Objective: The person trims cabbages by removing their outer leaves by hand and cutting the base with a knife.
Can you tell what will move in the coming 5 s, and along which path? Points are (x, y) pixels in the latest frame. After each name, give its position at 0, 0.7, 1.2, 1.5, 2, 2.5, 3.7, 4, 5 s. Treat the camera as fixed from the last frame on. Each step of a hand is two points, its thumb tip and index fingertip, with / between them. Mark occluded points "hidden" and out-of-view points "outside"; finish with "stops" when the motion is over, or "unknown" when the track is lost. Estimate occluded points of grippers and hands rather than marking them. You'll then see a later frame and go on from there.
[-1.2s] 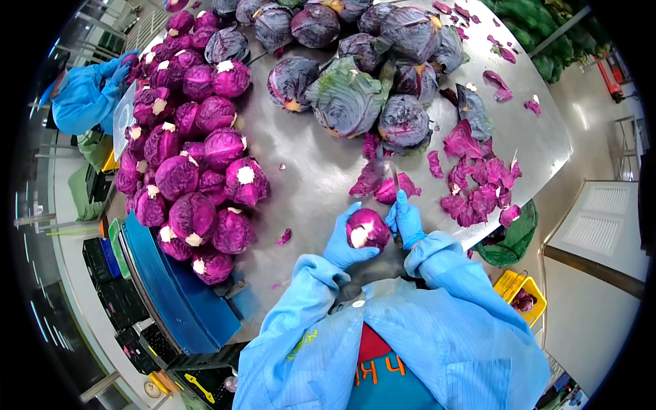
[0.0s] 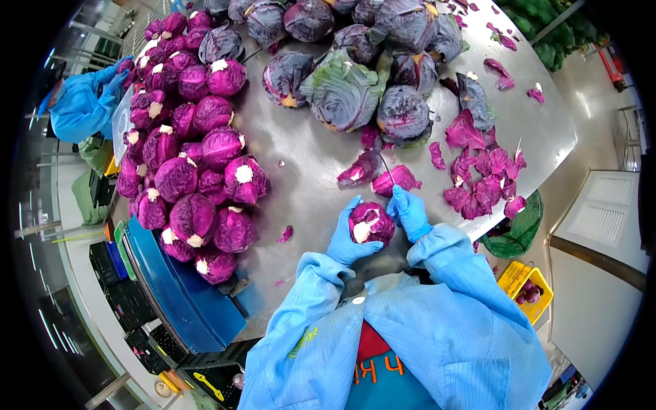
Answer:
peeled red cabbage: (370, 225) (393, 223) (386, 232) (387, 235) (386, 235) (389, 237) (374, 235) (371, 248) (392, 260)
small knife: (390, 174) (374, 208) (386, 205) (394, 204) (407, 222) (413, 216) (395, 215) (474, 170) (419, 238)
cupped magenta cabbage leaf: hidden hidden hidden hidden hidden hidden (378, 220) (451, 193) (454, 191)
left hand: (380, 247)/(357, 199) (403, 244)/(382, 202) (395, 256)/(369, 209) (395, 257)/(373, 203) (395, 257)/(375, 221) (400, 260)/(376, 220) (389, 245)/(358, 218) (377, 255)/(354, 225) (387, 251)/(378, 225)
right hand: (394, 188)/(389, 208) (394, 218)/(394, 210) (404, 216)/(407, 185) (385, 210)/(387, 200) (388, 235)/(392, 209) (406, 220)/(409, 211) (386, 224)/(386, 211) (467, 193)/(475, 183) (413, 271)/(421, 263)

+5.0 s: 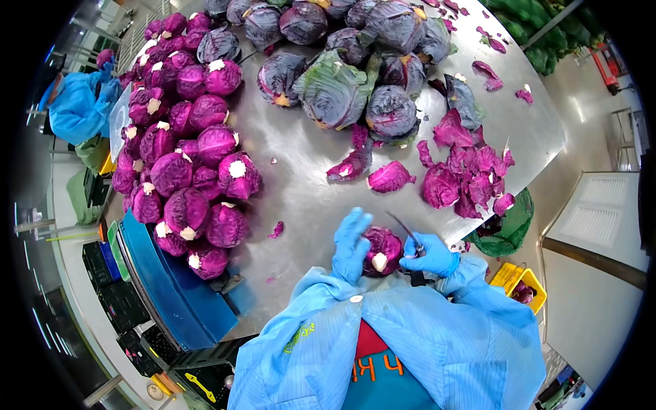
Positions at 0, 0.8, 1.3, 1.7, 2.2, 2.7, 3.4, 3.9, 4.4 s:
peeled red cabbage: (380, 252) (337, 233) (337, 227) (292, 242) (333, 235) (412, 214) (421, 205) (425, 213) (421, 210)
small knife: (407, 232) (339, 186) (400, 173) (439, 165) (476, 158) (483, 217) (428, 211) (450, 176) (423, 207)
pile of purple cabbage leaves: (474, 172) (474, 172) (494, 185) (493, 163) (503, 167) (525, 172) stops
left hand: (376, 244)/(366, 218) (353, 249)/(313, 221) (351, 238)/(325, 214) (262, 247)/(301, 225) (324, 246)/(327, 220) (421, 232)/(398, 195) (433, 221)/(404, 188) (433, 227)/(411, 194) (430, 223)/(409, 193)
right hand: (401, 263)/(409, 256) (368, 187)/(347, 174) (458, 201)/(457, 179) (453, 190)/(462, 169) (471, 175)/(481, 156) (494, 217)/(501, 203) (437, 223)/(441, 225) (459, 186)/(450, 202) (437, 216)/(431, 225)

